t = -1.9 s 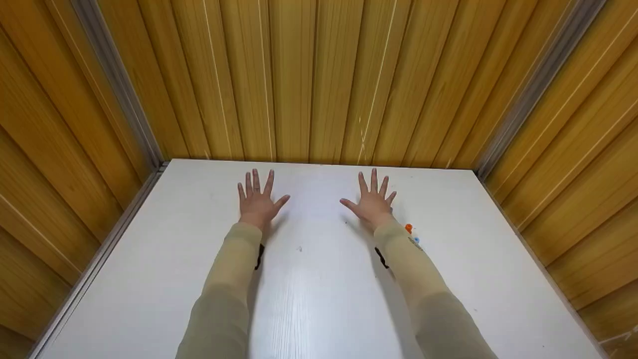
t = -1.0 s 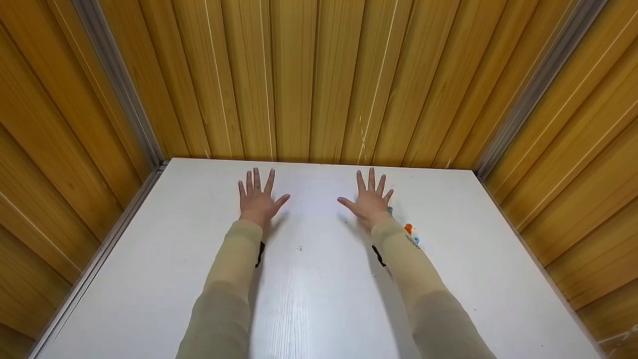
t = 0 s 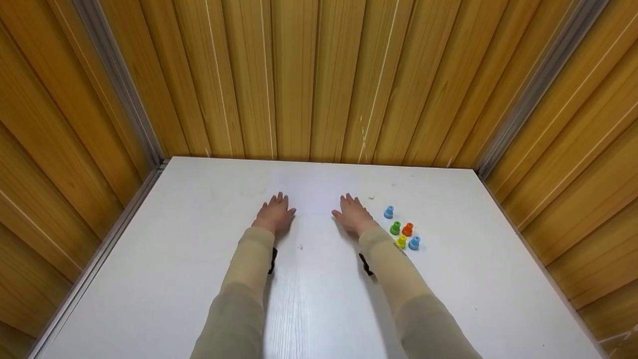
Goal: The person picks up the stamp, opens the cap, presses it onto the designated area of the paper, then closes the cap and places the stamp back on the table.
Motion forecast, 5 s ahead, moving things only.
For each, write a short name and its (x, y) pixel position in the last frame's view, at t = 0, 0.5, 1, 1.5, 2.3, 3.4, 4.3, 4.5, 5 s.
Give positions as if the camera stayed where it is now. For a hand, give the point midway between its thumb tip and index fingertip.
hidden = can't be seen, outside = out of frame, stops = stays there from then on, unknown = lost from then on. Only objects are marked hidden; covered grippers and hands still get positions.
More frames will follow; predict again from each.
white paper sheet: (316, 190) (316, 190) (319, 198) (324, 220) (328, 241) stops
left hand: (295, 206) (296, 212) (298, 222) (303, 248) (304, 274) (309, 257) (309, 257) unknown
right hand: (343, 207) (344, 213) (350, 224) (356, 253) (360, 280) (370, 252) (421, 239) stops

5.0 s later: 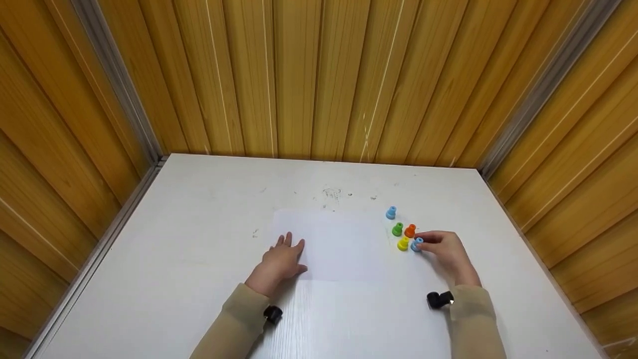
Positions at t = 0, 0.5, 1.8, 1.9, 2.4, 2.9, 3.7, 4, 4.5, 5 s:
blue stamp: (417, 244) (416, 231) (342, 242) (342, 243) (341, 242) (339, 221) (319, 220) stops
blue stamp cap: (415, 248) (412, 235) (335, 243) (335, 244) (333, 242) (319, 231) (306, 227) stops
right hand: (420, 243) (421, 230) (349, 244) (349, 244) (348, 243) (346, 222) (322, 221) stops

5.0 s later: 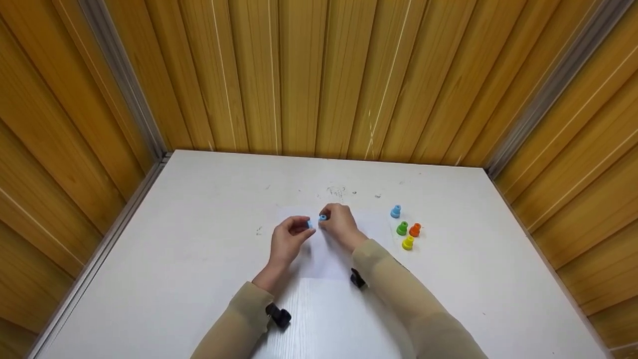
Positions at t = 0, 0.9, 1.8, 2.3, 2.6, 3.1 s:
blue stamp: (322, 219) (328, 227) (326, 230) (328, 229) (335, 226) (346, 219)
blue stamp cap: (310, 224) (318, 227) (320, 230) (323, 230) (331, 226) (342, 220)
left hand: (317, 228) (325, 230) (329, 233) (325, 232) (314, 240) (309, 252)
right hand: (326, 223) (334, 228) (331, 233) (335, 230) (343, 227) (353, 221)

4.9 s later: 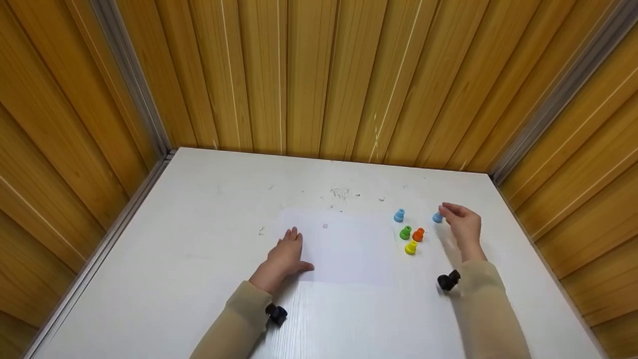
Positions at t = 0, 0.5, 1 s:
right hand: (447, 209) (425, 231) (422, 234)

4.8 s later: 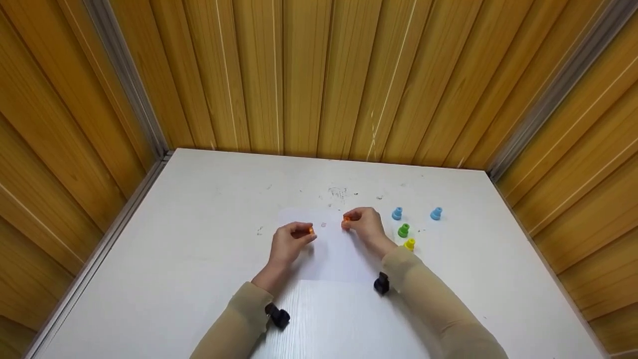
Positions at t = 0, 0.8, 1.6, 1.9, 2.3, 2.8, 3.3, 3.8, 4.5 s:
orange stamp: (346, 222) (346, 223) (352, 217) (339, 234) (337, 239) (335, 241) (336, 241) (341, 234) (414, 201)
orange stamp cap: (311, 230) (311, 231) (318, 231) (324, 234) (329, 239) (330, 241) (329, 241) (336, 235) (409, 202)
left hand: (319, 235) (319, 234) (327, 235) (332, 239) (337, 244) (336, 245) (337, 245) (333, 238) (311, 255)
right hand: (349, 225) (349, 226) (358, 216) (348, 234) (343, 240) (339, 243) (339, 243) (349, 233) (420, 200)

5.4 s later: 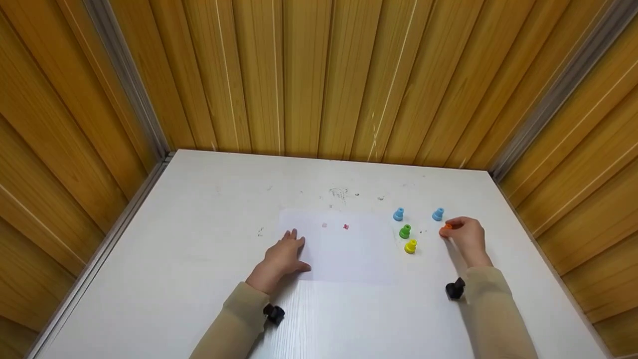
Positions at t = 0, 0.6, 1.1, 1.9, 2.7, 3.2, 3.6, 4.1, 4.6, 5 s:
yellow stamp: (411, 246) (411, 246) (411, 246) (410, 246) (392, 231) (353, 242) (349, 242) (358, 230) (367, 217) (365, 224)
yellow stamp cap: (410, 250) (410, 250) (410, 250) (408, 250) (388, 234) (347, 245) (340, 245) (322, 232) (315, 229) (316, 229)
left hand: (312, 257) (312, 257) (312, 257) (312, 257) (315, 253) (349, 247) (349, 249) (331, 236) (322, 232) (322, 233)
right hand: (449, 231) (447, 219) (421, 241) (416, 245) (399, 231) (362, 241) (356, 243) (366, 230) (373, 218) (370, 226)

